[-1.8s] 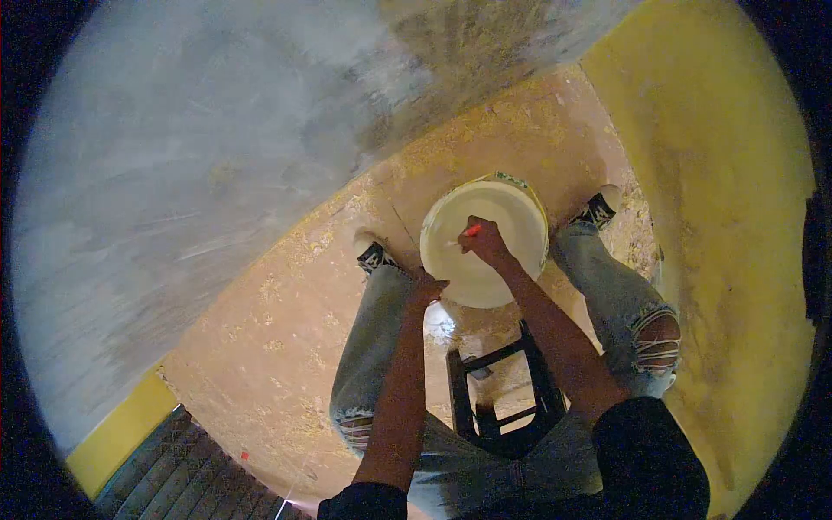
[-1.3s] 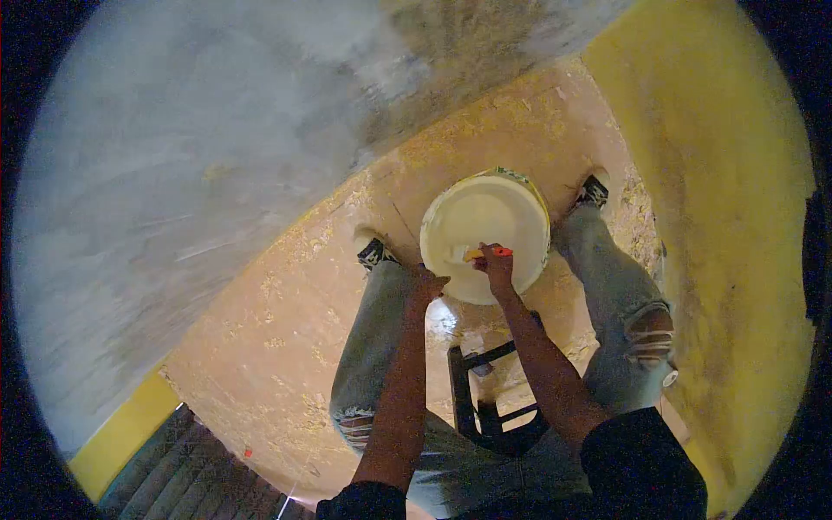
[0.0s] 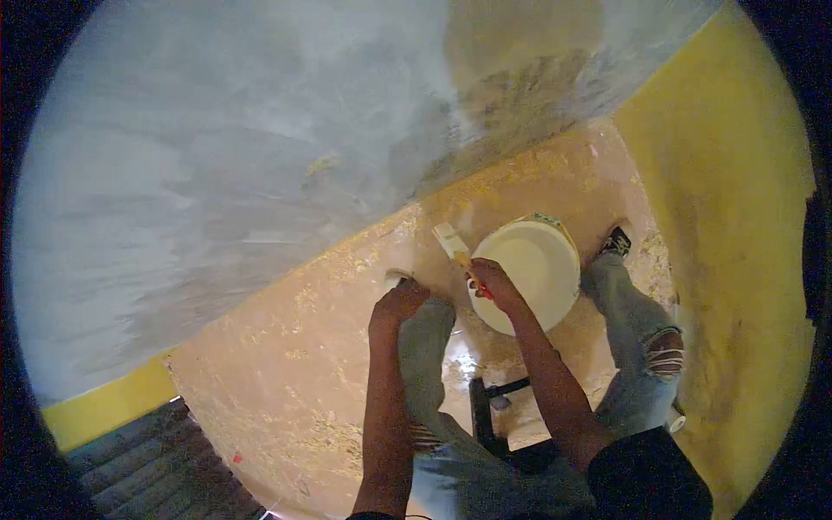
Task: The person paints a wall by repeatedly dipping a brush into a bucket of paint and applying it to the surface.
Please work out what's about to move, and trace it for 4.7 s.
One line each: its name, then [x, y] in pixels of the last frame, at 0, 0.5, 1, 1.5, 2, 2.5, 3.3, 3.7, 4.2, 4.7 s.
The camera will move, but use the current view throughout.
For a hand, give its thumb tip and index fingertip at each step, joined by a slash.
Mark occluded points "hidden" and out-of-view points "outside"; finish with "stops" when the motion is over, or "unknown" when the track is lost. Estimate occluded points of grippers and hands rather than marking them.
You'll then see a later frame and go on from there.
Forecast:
paint brush with orange handle: [460, 256] [415, 222] [429, 218] [416, 218] [413, 216] [416, 209] [433, 208] [450, 189] [462, 161] [471, 141]
left hand: [428, 292]/[423, 286] [458, 258]/[444, 246] [474, 250]/[464, 237] [486, 243]/[476, 232] [497, 244]/[487, 231] [508, 252]/[497, 239] [529, 255]/[523, 241] [531, 249]/[529, 233] [544, 241]/[547, 226] [457, 200]/[460, 202]
right hand: [470, 269]/[465, 270] [419, 228]/[424, 232] [431, 225]/[436, 228] [418, 228]/[424, 231] [414, 221]/[420, 225] [421, 213]/[427, 220] [433, 210]/[435, 212] [452, 194]/[460, 203] [470, 171]/[466, 175] [478, 157]/[483, 173]

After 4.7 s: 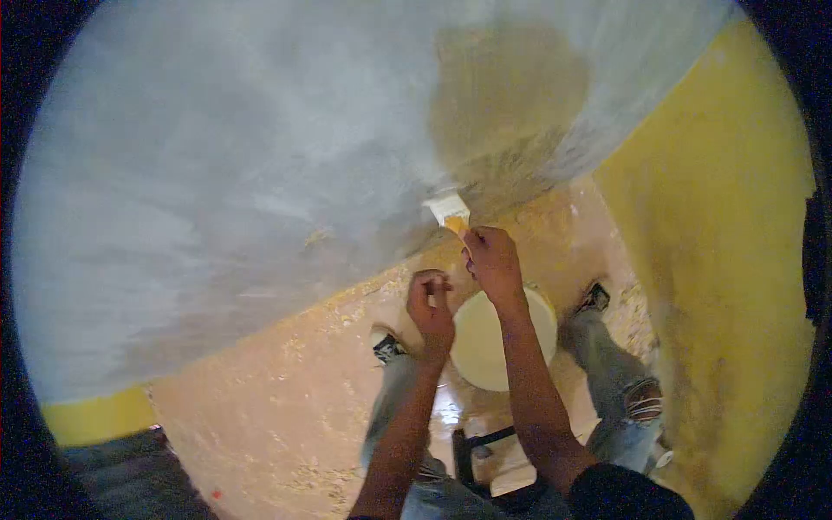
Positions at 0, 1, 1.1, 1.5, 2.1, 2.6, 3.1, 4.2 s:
paint brush with orange handle: [455, 221] [450, 219] [454, 220] [437, 255] [458, 230] [450, 253] [500, 186] [604, 474]
left hand: [441, 277]/[444, 278] [387, 286]/[393, 286] [386, 284]/[392, 285] [406, 277]/[408, 280] [396, 279]/[399, 283] [413, 276]/[417, 278] [419, 278]/[423, 280] [539, 504]/[544, 500]
right hand: [461, 236]/[466, 250] [461, 244]/[455, 252] [455, 242]/[449, 245] [441, 264]/[442, 267] [459, 245]/[455, 257] [452, 258]/[459, 261] [504, 215]/[503, 216] [605, 493]/[574, 486]

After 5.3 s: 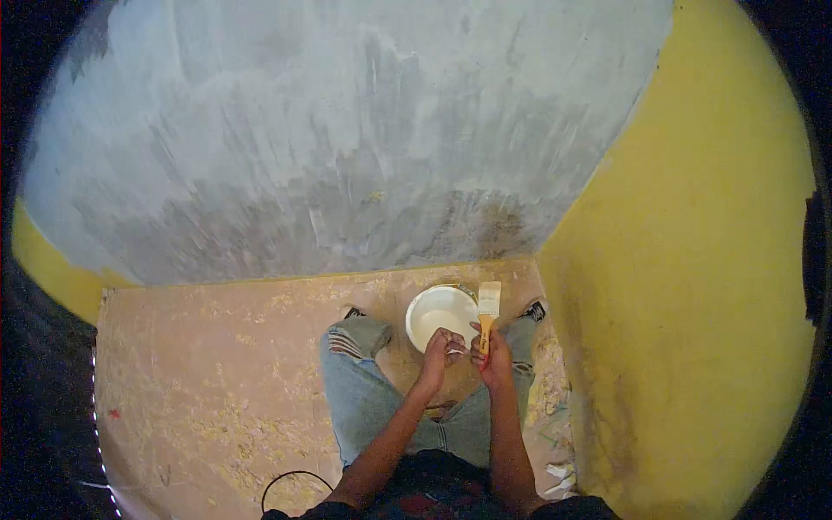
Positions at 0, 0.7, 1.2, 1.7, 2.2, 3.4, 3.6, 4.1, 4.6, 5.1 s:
paint brush with orange handle: [486, 317] [487, 316] [503, 321] [495, 316] [451, 322] [439, 320] [440, 320] [433, 320] [433, 318] [439, 320]
left hand: [447, 333]/[453, 340] [448, 334]/[456, 341] [460, 337]/[463, 343] [451, 325]/[453, 333] [415, 307]/[411, 306] [422, 337]/[413, 333] [425, 332]/[415, 327] [418, 343]/[409, 336] [425, 323]/[416, 303] [423, 334]/[411, 327]
right hand: [494, 327]/[474, 325] [494, 328]/[476, 324] [511, 333]/[489, 331] [500, 324]/[483, 323] [452, 332]/[455, 329] [441, 327]/[445, 326] [441, 325]/[445, 328] [434, 325]/[437, 327] [436, 323]/[438, 326] [442, 326]/[446, 322]

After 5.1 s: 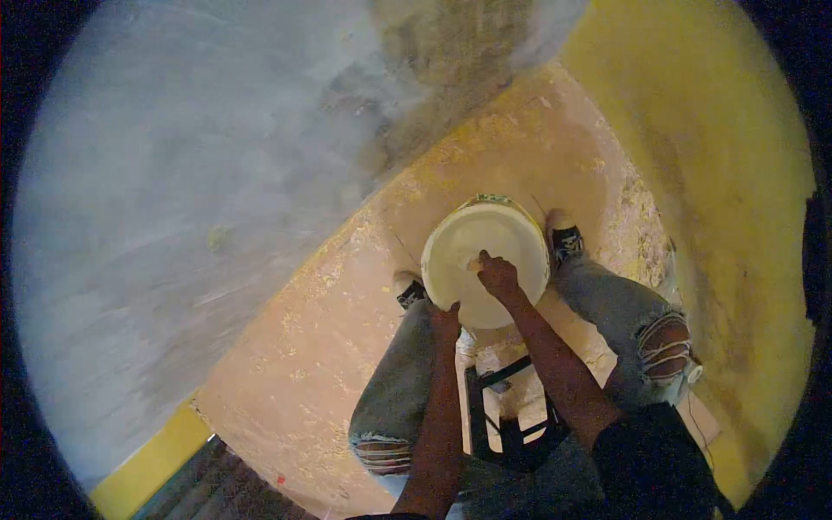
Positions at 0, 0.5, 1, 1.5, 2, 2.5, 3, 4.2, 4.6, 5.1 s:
paint brush with orange handle: [473, 264] [469, 262] [472, 281] [460, 284] [472, 290] [468, 286] [486, 263] [418, 163] [357, 84] [399, 170]
white paint bucket: [485, 263] [485, 264] [484, 264] [484, 264] [484, 264] [484, 264] [493, 256] [547, 211] stops
left hand: [462, 305]/[438, 296] [469, 315]/[456, 302] [438, 307]/[428, 302] [437, 307]/[425, 305] [437, 306]/[426, 310] [441, 309]/[436, 304] [453, 305]/[445, 293] [405, 267]/[391, 250] [446, 232]/[440, 219] [440, 249]/[423, 248]
right hand: [482, 273]/[485, 260] [474, 268]/[477, 270] [484, 282]/[489, 280] [472, 286]/[476, 281] [482, 290]/[489, 288] [479, 289]/[481, 284] [503, 271]/[510, 270] [427, 174]/[438, 174] [376, 111]/[389, 124] [410, 180]/[413, 179]

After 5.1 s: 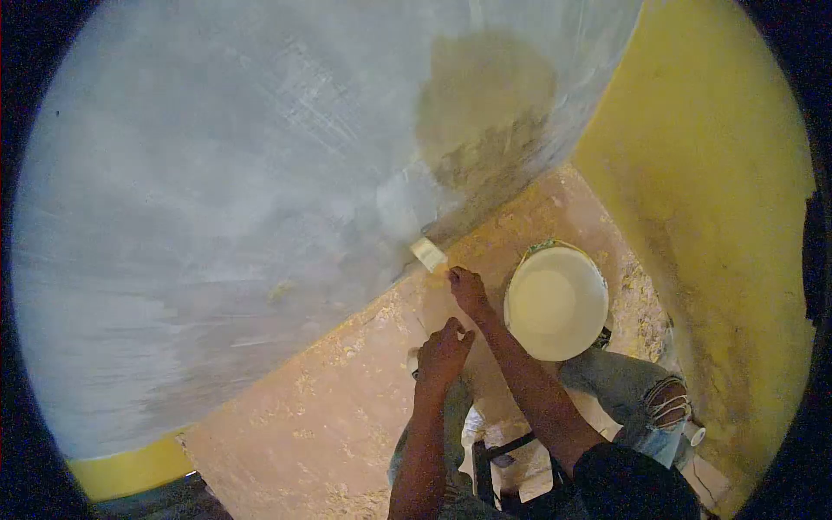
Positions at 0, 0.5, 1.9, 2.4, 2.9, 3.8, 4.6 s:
paint brush with orange handle: [437, 264] [451, 192] [488, 217] [490, 159] [455, 266] [448, 261] [443, 244]
left hand: [473, 333]/[458, 331] [464, 327]/[453, 328] [488, 317]/[474, 310] [489, 319]/[476, 312] [496, 313]/[487, 311] [437, 288]/[446, 302] [402, 296]/[418, 306]
right hand: [446, 274]/[448, 272] [467, 220]/[462, 230] [496, 233]/[496, 230] [508, 177]/[505, 195] [460, 275]/[463, 270] [453, 271]/[459, 269] [454, 260]/[454, 256]

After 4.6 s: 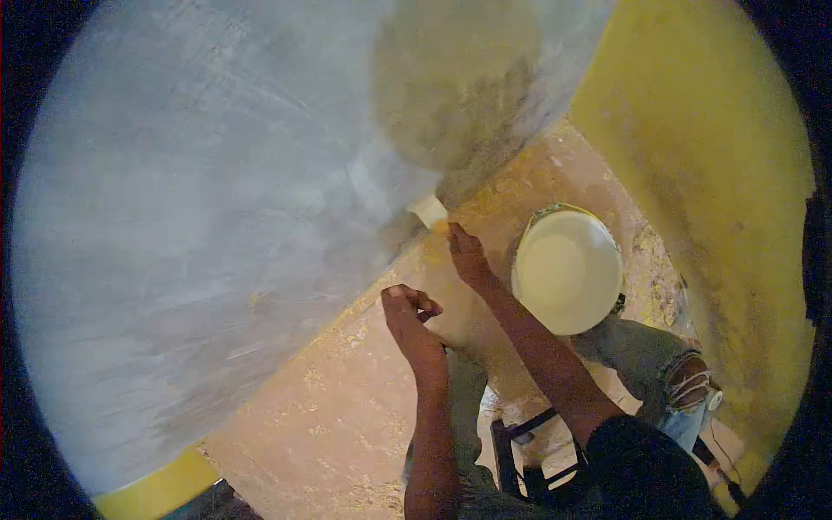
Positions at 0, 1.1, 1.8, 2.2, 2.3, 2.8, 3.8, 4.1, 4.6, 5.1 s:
paint brush with orange handle: [437, 220] [442, 245] [426, 250] [409, 257] [415, 257] [411, 279] [417, 270] [420, 262] [419, 253] [431, 243]
left hand: [391, 290]/[412, 298] [412, 313]/[426, 323] [450, 295]/[462, 306] [464, 296]/[470, 298] [463, 297]/[469, 298] [467, 298]/[472, 303] [492, 288]/[493, 290] [507, 285]/[508, 290] stops
right hand: [450, 236]/[451, 232] [451, 261]/[450, 255] [434, 260]/[435, 260] [419, 268]/[422, 271] [422, 272]/[420, 278] [416, 283]/[423, 288] [416, 270]/[422, 273] [426, 272]/[430, 278] [423, 261]/[431, 266] [435, 252]/[441, 254]

